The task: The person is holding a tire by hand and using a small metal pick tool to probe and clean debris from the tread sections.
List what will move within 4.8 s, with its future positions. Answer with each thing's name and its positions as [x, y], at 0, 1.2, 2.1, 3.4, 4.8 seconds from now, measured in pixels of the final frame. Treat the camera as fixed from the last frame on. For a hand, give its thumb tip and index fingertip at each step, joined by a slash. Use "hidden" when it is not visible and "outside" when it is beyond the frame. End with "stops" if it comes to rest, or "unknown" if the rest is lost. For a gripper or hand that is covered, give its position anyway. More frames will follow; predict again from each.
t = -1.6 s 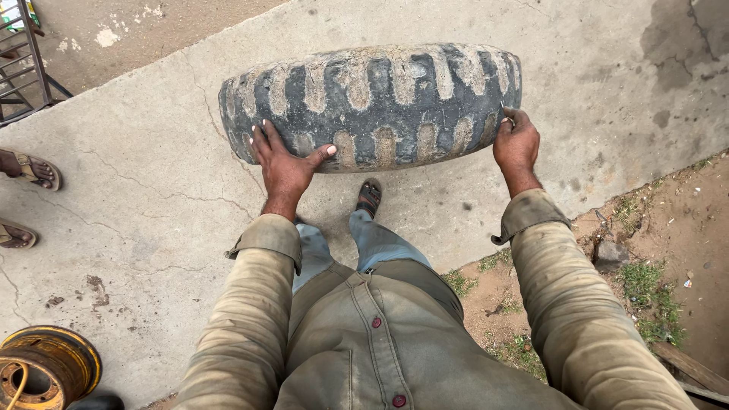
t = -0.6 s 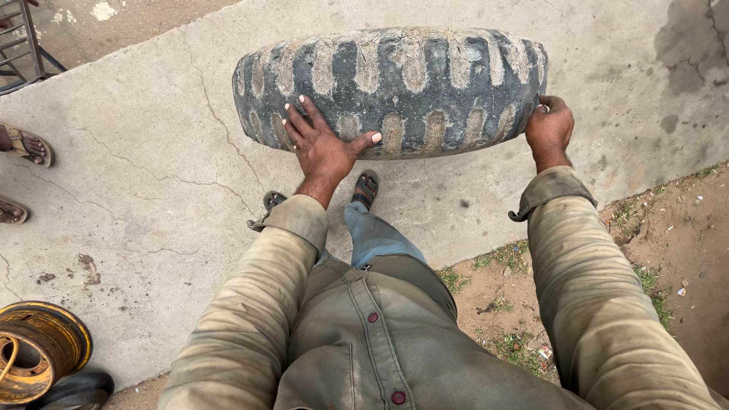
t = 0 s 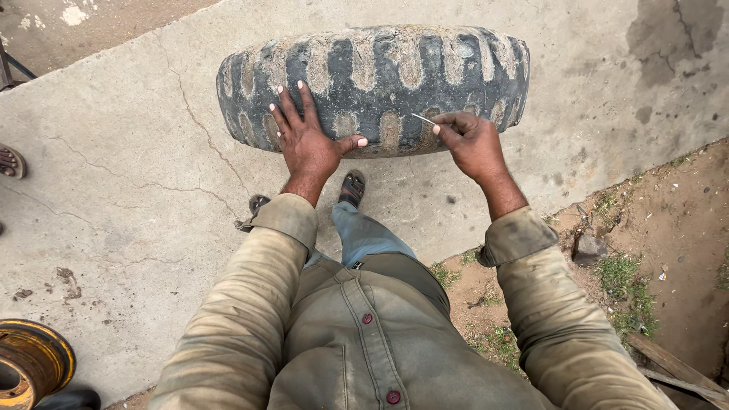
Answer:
large worn black tire: [374, 91] [357, 94] [359, 81] [355, 83] [376, 65]
small metal pick tool: [425, 120] [408, 120] [404, 109] [418, 110] [447, 104]
left hand: [366, 144]/[299, 83] [366, 150]/[299, 92] [358, 134]/[291, 72] [357, 137]/[290, 76] [389, 129]/[385, 18]
right hand: [436, 130]/[435, 122] [416, 119]/[416, 114] [415, 114]/[413, 109] [430, 119]/[431, 113] [452, 115]/[451, 109]

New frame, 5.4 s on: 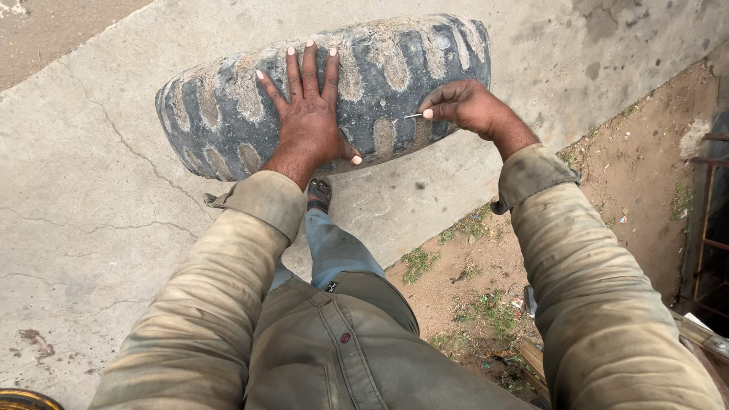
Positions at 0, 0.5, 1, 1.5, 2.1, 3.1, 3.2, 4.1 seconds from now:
large worn black tire: [326, 96] [337, 89] [329, 89] [339, 88] [348, 85] stops
left hand: [361, 165]/[333, 53] [360, 156]/[333, 41] [362, 151]/[334, 39] [358, 150]/[331, 37] [353, 156]/[322, 42] [358, 150]/[330, 38] [358, 151]/[332, 39] [352, 150]/[322, 36]
right hand: [425, 115]/[423, 110] [418, 119]/[420, 115] [412, 129]/[415, 121] [419, 124]/[418, 113] [408, 124]/[409, 116] [407, 130]/[407, 117] [412, 128]/[412, 114] [406, 119]/[407, 112]

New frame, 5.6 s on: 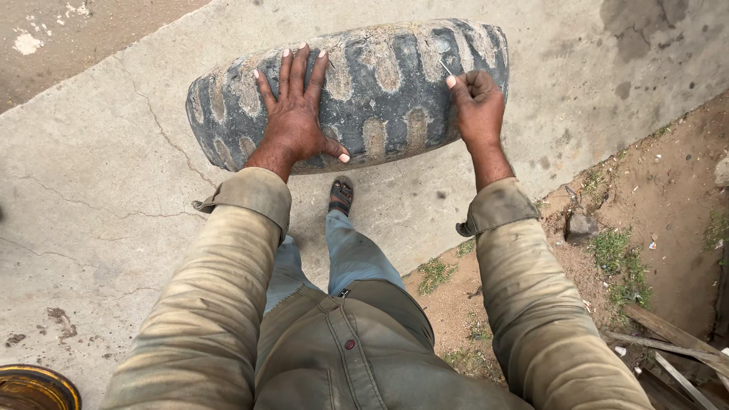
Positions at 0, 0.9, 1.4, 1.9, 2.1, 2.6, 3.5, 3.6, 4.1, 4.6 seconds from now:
large worn black tire: [349, 97] [362, 100] [390, 93] [417, 77] [419, 78] [419, 83] [376, 90] [373, 92] [288, 127] [192, 191]
small metal pick tool: [445, 68] [448, 120] [517, 105] [565, 91] [568, 89] [570, 93] [392, 128] [339, 140] [393, 167] [265, 166]
left hand: [347, 167]/[326, 55] [309, 163]/[242, 148] [335, 154]/[267, 126] [390, 142]/[316, 97] [395, 142]/[319, 96] [396, 146]/[323, 102] [262, 123]/[239, 95] [306, 90]/[279, 76] [268, 150]/[201, 100] [101, 239]/[69, 235]
right hand: [437, 87]/[448, 95] [457, 127]/[465, 131] [522, 116]/[527, 124] [563, 100]/[562, 115] [567, 99]/[568, 112] [568, 103]/[571, 114] [406, 151]/[404, 144] [355, 163]/[354, 148] [395, 175]/[400, 171] [261, 193]/[273, 114]

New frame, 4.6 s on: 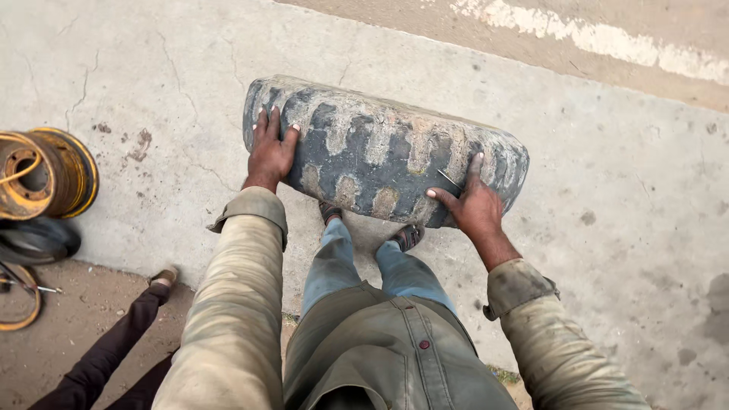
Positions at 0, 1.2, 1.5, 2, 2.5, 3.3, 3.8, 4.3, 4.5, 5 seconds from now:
large worn black tire: [383, 150] [143, 107] [120, 110] [48, 91] [27, 73] [7, 95] [39, 124] [48, 125] [45, 117] [43, 105]
small metal pick tool: [448, 178] [211, 5] [173, 12] [162, 67] [126, 60] [109, 141] hidden hidden hidden hidden
left hand: [296, 128]/[274, 107] [92, 144]/[88, 153] [179, 132]/[122, 143] [73, 105]/[18, 125] [44, 85]/outside [1, 130]/outside [78, 158]/[33, 171] [123, 167]/[114, 222] [114, 151]/[96, 200] [79, 116]/[48, 165]
right hand: [429, 192]/[486, 151] [205, 15]/[225, 11] [171, 28]/[199, 34] [154, 98]/[174, 70] [124, 80]/[153, 62] [106, 151]/[143, 134] [76, 132]/[125, 131] outside/[25, 85] outside/[14, 60] [10, 16]/[31, 17]

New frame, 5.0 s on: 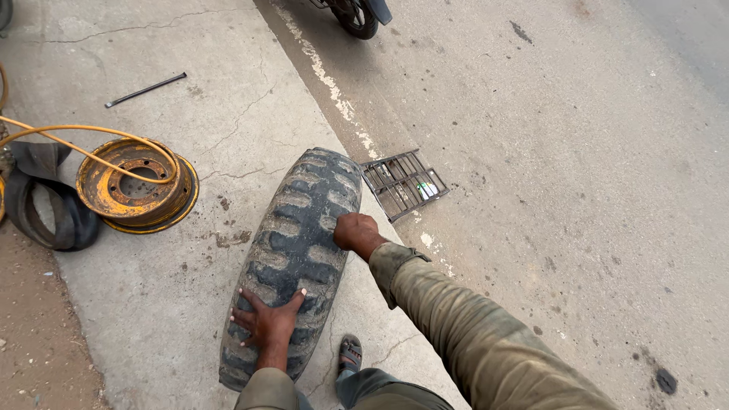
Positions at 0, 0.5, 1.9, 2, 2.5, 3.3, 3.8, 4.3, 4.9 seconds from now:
large worn black tire: [293, 268] [290, 258] [288, 270] [290, 267] [296, 266] [297, 257] [304, 256] [283, 262] [239, 251]
small metal pick tool: hidden hidden [347, 257] [346, 259] [360, 253] [346, 278] [355, 267] [314, 275] [319, 311]
left hand: [303, 292]/[238, 290] [283, 300]/[221, 279] [277, 310]/[215, 314] [276, 313]/[217, 320] [278, 321]/[218, 327] outside outside [282, 380]/[260, 382] outside
right hand: [346, 230]/[348, 230] [334, 245]/[346, 246] [349, 260]/[352, 258] [350, 262]/[355, 267] [361, 257]/[363, 252] [354, 282]/[353, 277] [361, 273]/[361, 268] [320, 281]/[317, 276] [220, 294]/[220, 288]

